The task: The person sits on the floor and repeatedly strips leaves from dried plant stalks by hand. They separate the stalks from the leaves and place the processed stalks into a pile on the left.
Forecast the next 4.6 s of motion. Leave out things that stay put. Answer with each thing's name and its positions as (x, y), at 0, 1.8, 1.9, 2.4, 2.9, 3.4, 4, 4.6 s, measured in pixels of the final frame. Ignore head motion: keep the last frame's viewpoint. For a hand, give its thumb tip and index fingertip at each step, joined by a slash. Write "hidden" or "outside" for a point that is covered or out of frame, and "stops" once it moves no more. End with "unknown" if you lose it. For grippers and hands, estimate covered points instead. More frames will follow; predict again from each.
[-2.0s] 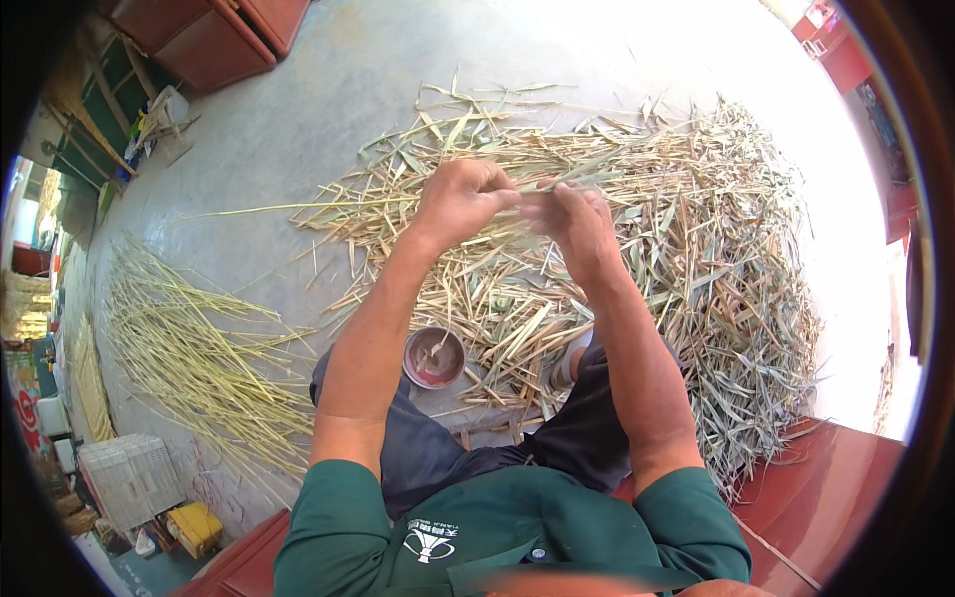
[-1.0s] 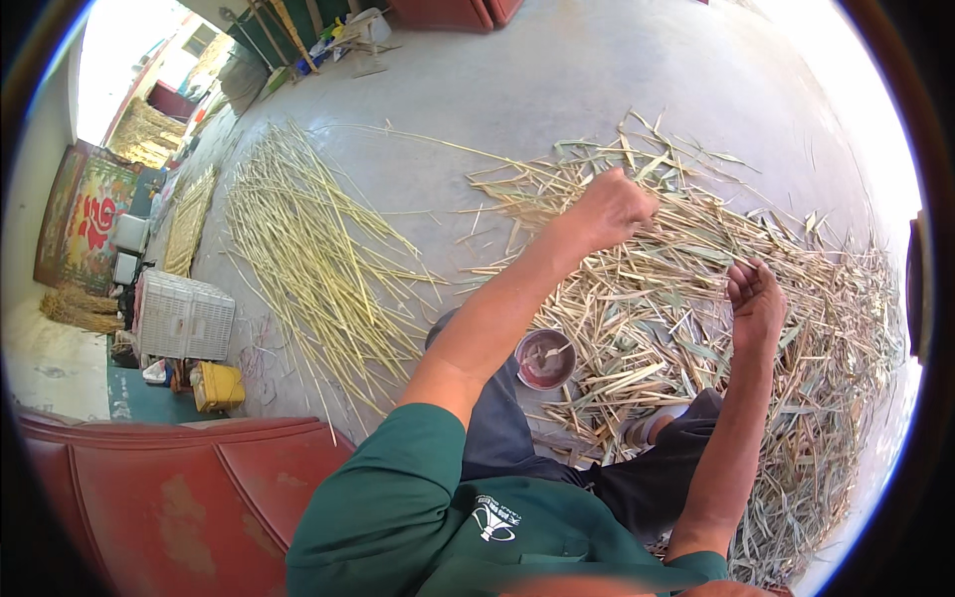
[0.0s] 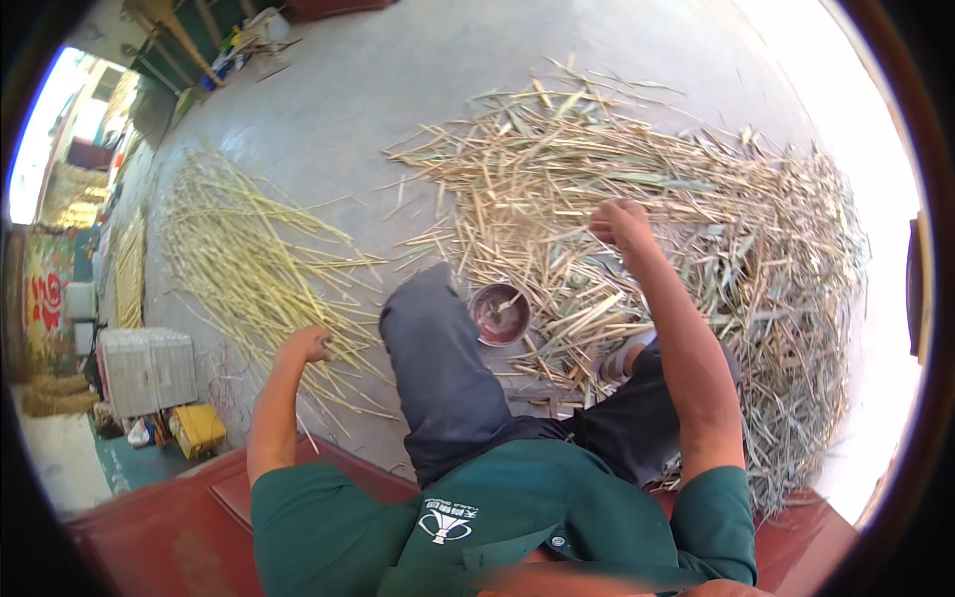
long dried plant stalk: hidden (714, 191) (724, 197) (723, 194) (720, 196) (707, 182) (645, 167) (642, 170)
left hand: (332, 361)/(326, 344) (602, 182)/(612, 153) (604, 178)/(610, 165) (623, 173)/(620, 168) (635, 155)/(627, 147) (605, 160)/(594, 152) (609, 161)/(601, 147) (604, 111)/(584, 81)
right hand: (601, 208)/(594, 211) (636, 169)/(637, 160) (630, 170)/(627, 166) (672, 170)/(664, 176) (651, 163)/(644, 172) (664, 155)/(646, 163) (667, 166)/(655, 165) (659, 167)/(647, 170)

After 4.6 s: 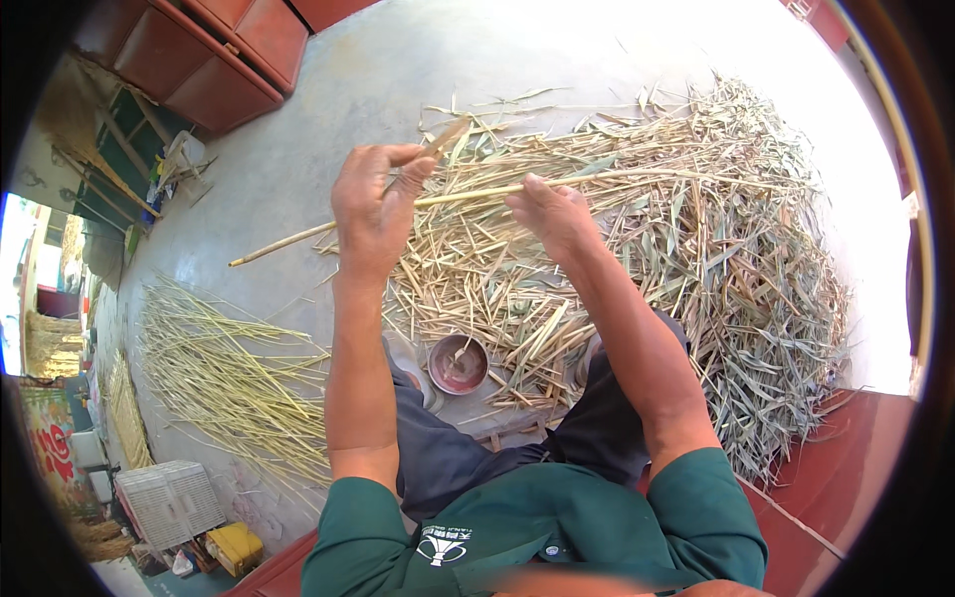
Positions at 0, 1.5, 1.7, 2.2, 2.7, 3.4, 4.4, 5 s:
long dried plant stalk: (515, 188) (554, 162) (553, 164) (545, 175) (556, 164) (537, 173) (533, 177) (539, 166)
brown dried leaf sheath: hidden (576, 153) (562, 98) (462, 69) hidden hidden hidden hidden
left hand: (427, 165)/(403, 147) (479, 185)/(470, 177) (457, 161)/(449, 164) (414, 148)/(408, 148) (425, 212)/(414, 211) (502, 198)/(495, 189) (465, 201)/(457, 198) (449, 181)/(429, 165)
right hand: (529, 178)/(521, 186) (592, 152)/(583, 150) (595, 148)/(588, 153) (609, 148)/(604, 152) (629, 138)/(621, 144) (554, 163)/(551, 159) (588, 156)/(581, 154) (616, 145)/(612, 145)

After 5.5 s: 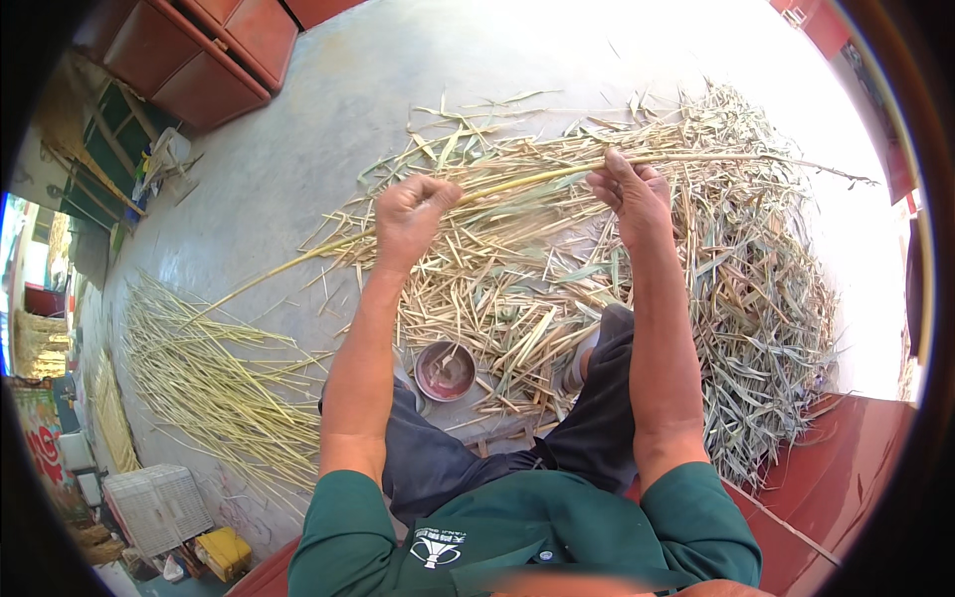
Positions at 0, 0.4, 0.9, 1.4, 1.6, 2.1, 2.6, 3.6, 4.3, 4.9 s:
long dried plant stalk: (530, 179) (543, 179) (541, 171) (532, 182) (536, 183) (531, 181) (552, 181) (531, 176) (533, 179) (537, 182)
brown dried leaf sheath: hidden hidden hidden (591, 160) (566, 106) hidden hidden hidden hidden hidden
left hand: (451, 187)/(444, 189) (492, 194)/(481, 176) (437, 201)/(429, 182) (498, 193)/(494, 184) (477, 170)/(469, 160) (485, 198)/(481, 192) (382, 144)/(377, 145) (474, 182)/(460, 174) (456, 171)/(451, 174) (508, 195)/(499, 187)
right hand: (611, 151)/(607, 164) (558, 167)/(554, 168) (593, 158)/(589, 156) (555, 176)/(546, 172) (566, 172)/(558, 169) (590, 164)/(585, 164) (608, 163)/(603, 168) (607, 158)/(600, 160) (596, 166)/(590, 159) (559, 172)/(553, 169)

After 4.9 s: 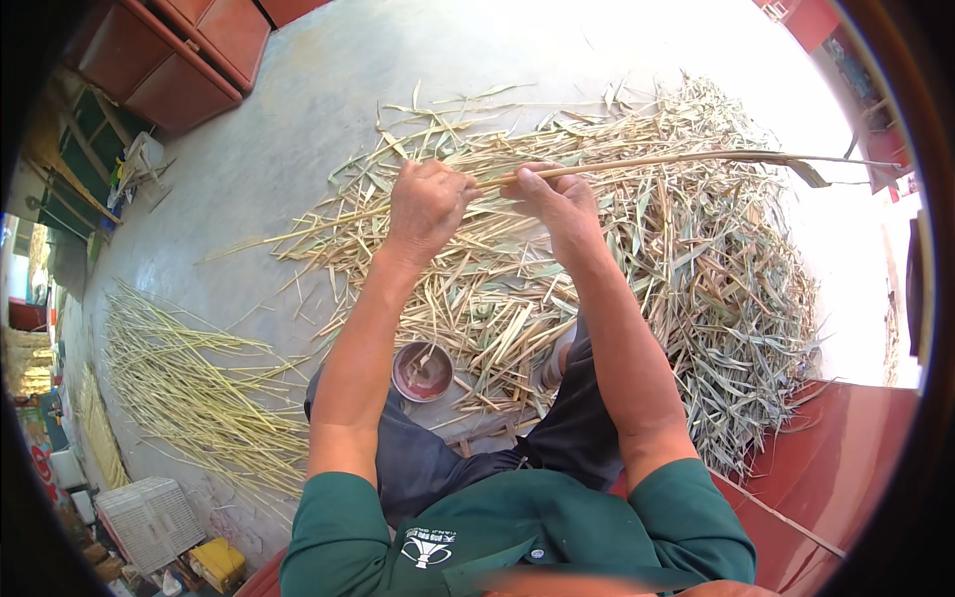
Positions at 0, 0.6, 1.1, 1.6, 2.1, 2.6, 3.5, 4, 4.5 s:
long dried plant stalk: (507, 181) (495, 192) (497, 195) (493, 193) (503, 188) (496, 189) (487, 197) (484, 194) (476, 179)
left hand: (477, 194)/(468, 187) (489, 200)/(484, 193) (498, 202)/(492, 195) (461, 207)/(450, 198) (459, 197)/(455, 193) (471, 209)/(463, 194) (464, 214)/(460, 209) (418, 169)/(398, 159) (444, 194)/(439, 191)
right hand: (530, 170)/(524, 166) (518, 192)/(512, 182) (540, 182)/(524, 179) (566, 174)/(551, 176) (570, 172)/(557, 169) (571, 168)/(560, 171) (576, 170)/(567, 164) (564, 170)/(554, 166) (578, 154)/(572, 154)

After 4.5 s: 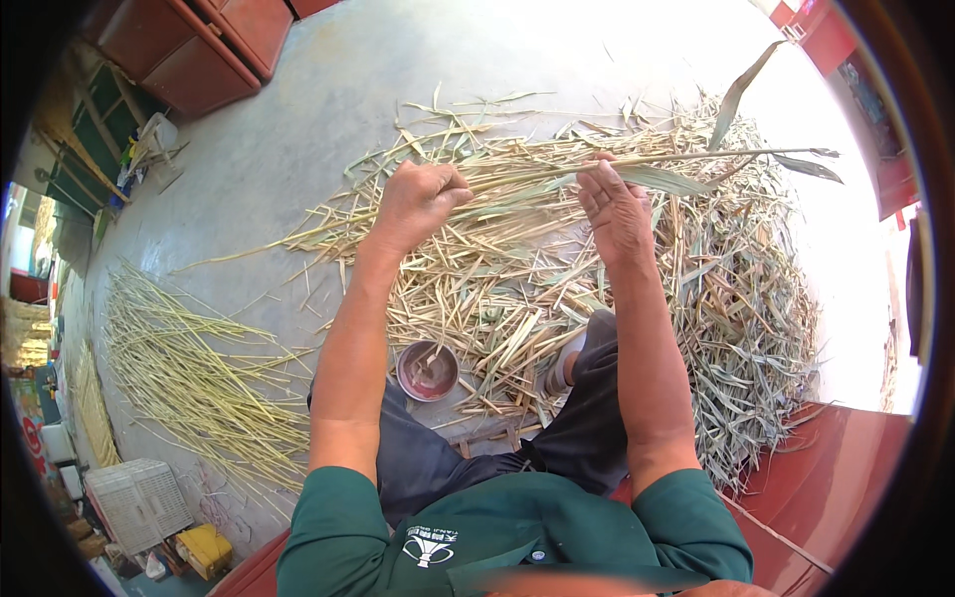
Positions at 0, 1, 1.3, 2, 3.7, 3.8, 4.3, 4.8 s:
long dried plant stalk: (500, 182) (503, 183) (492, 182) (474, 183) (477, 204) (470, 203) (472, 204) (450, 203)
long green leaf: hidden hidden hidden hidden (590, 80) (493, 76) (298, 54) hidden
left hand: (467, 195)/(462, 192) (501, 194)/(495, 184) (464, 154)/(457, 153) (448, 196)/(439, 187) (501, 183)/(491, 178) (467, 157)/(460, 156) (363, 135)/(358, 140) (507, 199)/(501, 194)
right hand: (602, 165)/(595, 164) (587, 174)/(583, 174) (587, 179)/(583, 179) (609, 169)/(603, 171) (576, 177)/(573, 177) (583, 174)/(581, 175) (609, 177)/(607, 178) (548, 185)/(544, 180)

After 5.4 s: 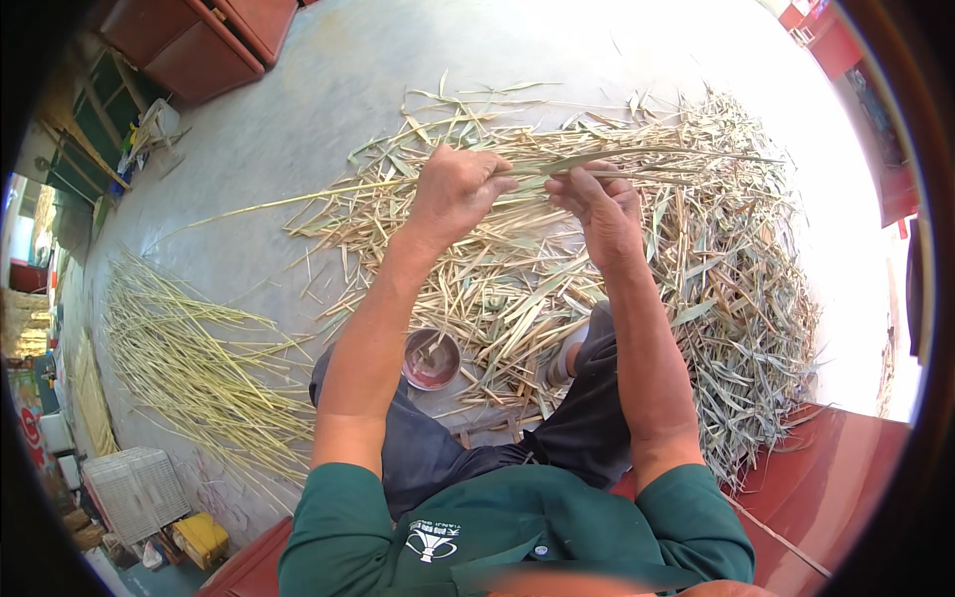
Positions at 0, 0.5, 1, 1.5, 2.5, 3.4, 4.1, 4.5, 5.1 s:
long dried plant stalk: (448, 181) (448, 194) (434, 183) (430, 210) (411, 214) (365, 203) (203, 257) hidden hidden
long green leaf: (612, 152) (487, 54) hidden hidden hidden hidden hidden hidden hidden
left hand: (511, 185)/(507, 173) (419, 132)/(405, 129) (451, 184)/(442, 186) (521, 197)/(513, 187) (501, 197)/(492, 195) (462, 188)/(456, 185) (312, 246)/(310, 242) (227, 379)/(230, 375) (255, 320)/(254, 305)
right hand: (579, 169)/(573, 166) (579, 178)/(576, 175) (599, 165)/(592, 159) (585, 167)/(575, 168) (583, 165)/(579, 164) (694, 162)/(688, 169) (625, 135)/(610, 128) (585, 137)/(575, 133) (516, 201)/(518, 201)

